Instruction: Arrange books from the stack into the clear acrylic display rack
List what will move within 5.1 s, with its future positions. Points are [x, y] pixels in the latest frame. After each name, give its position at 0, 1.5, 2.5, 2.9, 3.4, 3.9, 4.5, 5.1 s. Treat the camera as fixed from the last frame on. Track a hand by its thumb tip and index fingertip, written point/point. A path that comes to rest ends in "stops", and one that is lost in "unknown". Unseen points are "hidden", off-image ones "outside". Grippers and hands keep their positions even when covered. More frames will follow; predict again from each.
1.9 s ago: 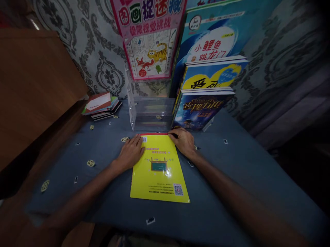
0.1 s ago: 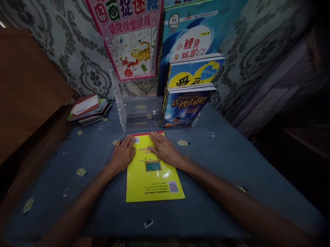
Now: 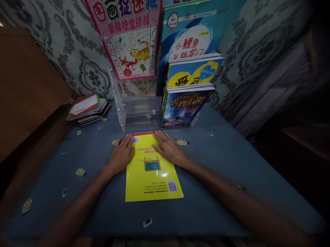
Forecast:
left hand: [133, 147]/[135, 138] [162, 139]/[166, 135] [163, 145]/[167, 141] [164, 146]/[167, 142] [163, 146]/[167, 142] [162, 141]/[166, 138] [162, 141]/[167, 137] [164, 148]/[169, 141]
right hand: [153, 145]/[151, 135] [168, 151]/[160, 142] [168, 154]/[160, 147] [170, 160]/[161, 151] [166, 183]/[163, 160] [165, 179]/[161, 154] [168, 188]/[163, 163] [172, 189]/[164, 171]

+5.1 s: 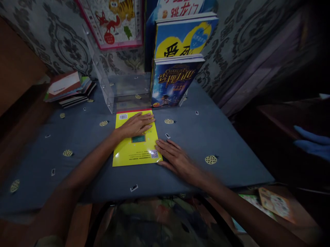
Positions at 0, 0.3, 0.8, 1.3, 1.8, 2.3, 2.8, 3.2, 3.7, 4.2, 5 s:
left hand: [152, 126]/[157, 120] [152, 136]/[158, 131] [153, 153]/[161, 145] [156, 174]/[164, 161] [155, 175]/[160, 160] [135, 182]/[139, 166] [119, 179]/[124, 167] [117, 178]/[123, 167] [117, 176]/[124, 166] [116, 176]/[124, 165] [126, 157]/[129, 152]
right hand: [158, 161]/[151, 146] [158, 161]/[151, 147] [159, 161]/[154, 153] [160, 161]/[155, 147] [161, 162]/[153, 151] [160, 161]/[153, 155] [157, 162]/[151, 157] [119, 192]/[110, 164] [116, 152]/[111, 137] [125, 129]/[124, 117] [142, 127]/[144, 115]

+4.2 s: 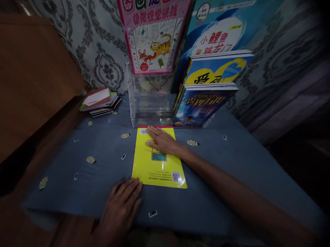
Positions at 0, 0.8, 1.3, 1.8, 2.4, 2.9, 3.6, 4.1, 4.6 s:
left hand: [135, 196]/[144, 184] [146, 175]/[149, 170] [157, 141]/[156, 135] [158, 142]/[156, 135] [160, 142]/[157, 132] [157, 142]/[156, 132] [158, 143]/[155, 132] [158, 143]/[156, 133] [162, 160]/[161, 146]
right hand: [145, 144]/[144, 131] [162, 144]/[164, 132] [170, 146]/[162, 141] unknown

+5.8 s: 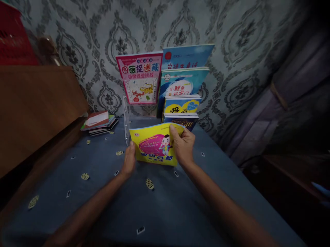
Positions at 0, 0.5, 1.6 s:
yellow workbook: [155, 145] [155, 144] [146, 139]
right hand: [170, 125]/[169, 130] [164, 112]/[164, 119] [154, 134]/[152, 132]

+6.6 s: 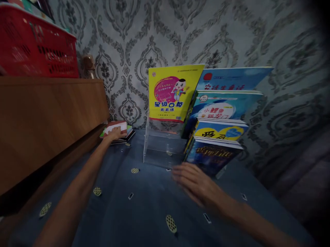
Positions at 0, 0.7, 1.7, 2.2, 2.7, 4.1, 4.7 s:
red-brown and white book: [115, 128] [116, 130] [124, 195] [162, 215] [172, 216] stops
left hand: [131, 131]/[124, 127] [123, 137]/[121, 137] [122, 195]/[123, 178] [154, 212]/[152, 189] [156, 186]/[157, 178] [163, 191]/[163, 178] [182, 199]/[188, 187]
right hand: [181, 185]/[167, 182] [176, 210]/[169, 201] [174, 206]/[166, 203] [177, 204]/[169, 193] [179, 199]/[173, 188] [189, 182]/[181, 171] [190, 180]/[182, 170]

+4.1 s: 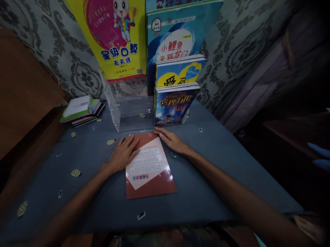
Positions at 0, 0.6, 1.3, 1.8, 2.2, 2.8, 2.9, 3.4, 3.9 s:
left hand: [138, 150]/[139, 139] [154, 149]/[159, 138] [159, 162]/[167, 151] [169, 204]/[183, 189] [163, 194]/[176, 179] [130, 133]/[139, 132] [131, 135]/[139, 133] [135, 141]/[141, 136] [137, 145]/[142, 139]
right hand: [159, 133]/[153, 128] [159, 132]/[153, 127] [158, 133]/[152, 129] [158, 134]/[152, 130] [158, 137]/[151, 132] [134, 149]/[128, 145] [128, 152]/[121, 148] [127, 195]/[116, 185] [137, 217]/[123, 198]

